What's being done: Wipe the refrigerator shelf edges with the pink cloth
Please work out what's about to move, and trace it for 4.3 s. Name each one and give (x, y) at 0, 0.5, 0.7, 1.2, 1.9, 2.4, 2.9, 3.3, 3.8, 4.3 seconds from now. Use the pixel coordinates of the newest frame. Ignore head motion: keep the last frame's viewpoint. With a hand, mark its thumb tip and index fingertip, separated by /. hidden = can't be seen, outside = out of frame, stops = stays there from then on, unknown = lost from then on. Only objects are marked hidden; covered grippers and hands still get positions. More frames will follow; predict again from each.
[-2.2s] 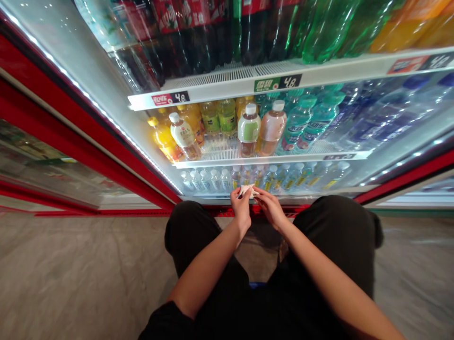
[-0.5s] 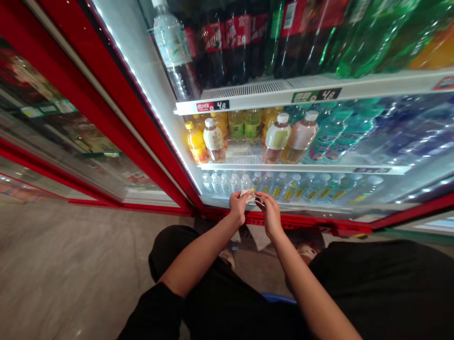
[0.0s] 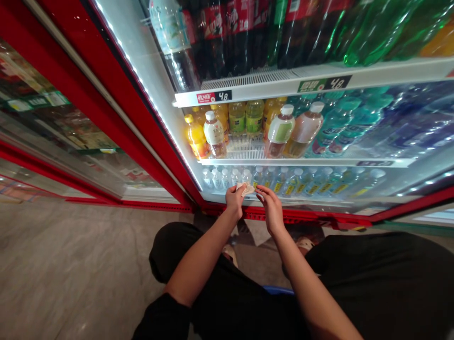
small pale pink cloth: (246, 190) (237, 191) (233, 187) (228, 185) (211, 187) (202, 185) (197, 185) (186, 180) stops
left hand: (246, 183)/(239, 186) (237, 183)/(228, 187) (233, 181)/(225, 184) (226, 179)/(219, 183) (210, 181)/(206, 185) (197, 180)/(197, 183) (192, 180)/(191, 183) (181, 178)/(177, 181) stops
right hand: (261, 192)/(258, 188) (256, 195)/(253, 192) (254, 195)/(252, 192) (247, 196)/(244, 191) (225, 192)/(223, 187) (218, 191)/(216, 186) (216, 191)/(215, 187) (217, 192)/(215, 189) (217, 191)/(215, 187) (223, 194)/(221, 191)

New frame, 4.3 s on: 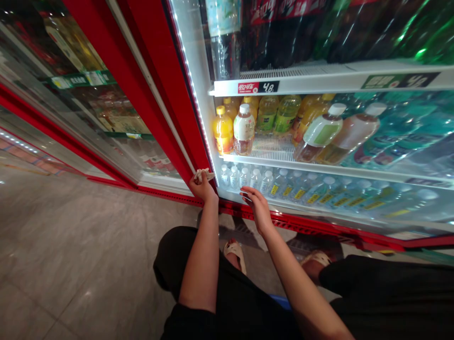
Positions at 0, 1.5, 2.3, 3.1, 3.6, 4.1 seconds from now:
small pale pink cloth: (204, 175) (215, 186) (214, 177) (215, 180) (225, 181) (235, 186)
left hand: (202, 172)/(197, 174) (212, 180)/(209, 180) (217, 178)/(211, 176) (217, 179)/(213, 178) (227, 184)/(223, 181) (234, 188)/(231, 185)
right hand: (246, 193)/(243, 189) (247, 200)/(244, 197) (256, 200)/(252, 198) (253, 200)/(250, 196) (259, 201)/(255, 197) (262, 203)/(259, 200)

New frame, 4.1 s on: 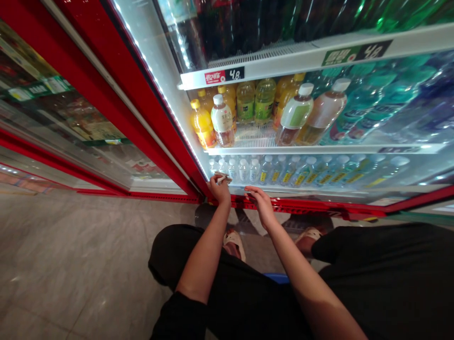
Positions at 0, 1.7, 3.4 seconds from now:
left hand: (223, 180)/(220, 178) (225, 186)/(225, 178) (230, 181)/(234, 176)
right hand: (249, 191)/(247, 188) (236, 174)/(234, 173) unknown

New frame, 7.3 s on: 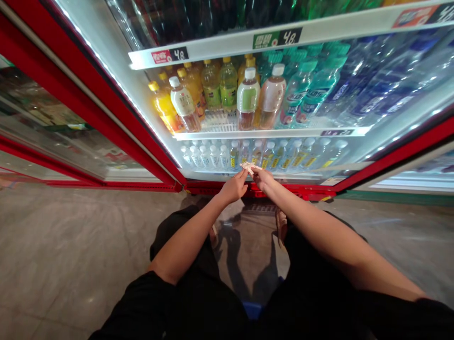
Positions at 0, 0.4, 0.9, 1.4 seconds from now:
small pale pink cloth: (248, 167) (251, 168) (260, 170) (258, 169)

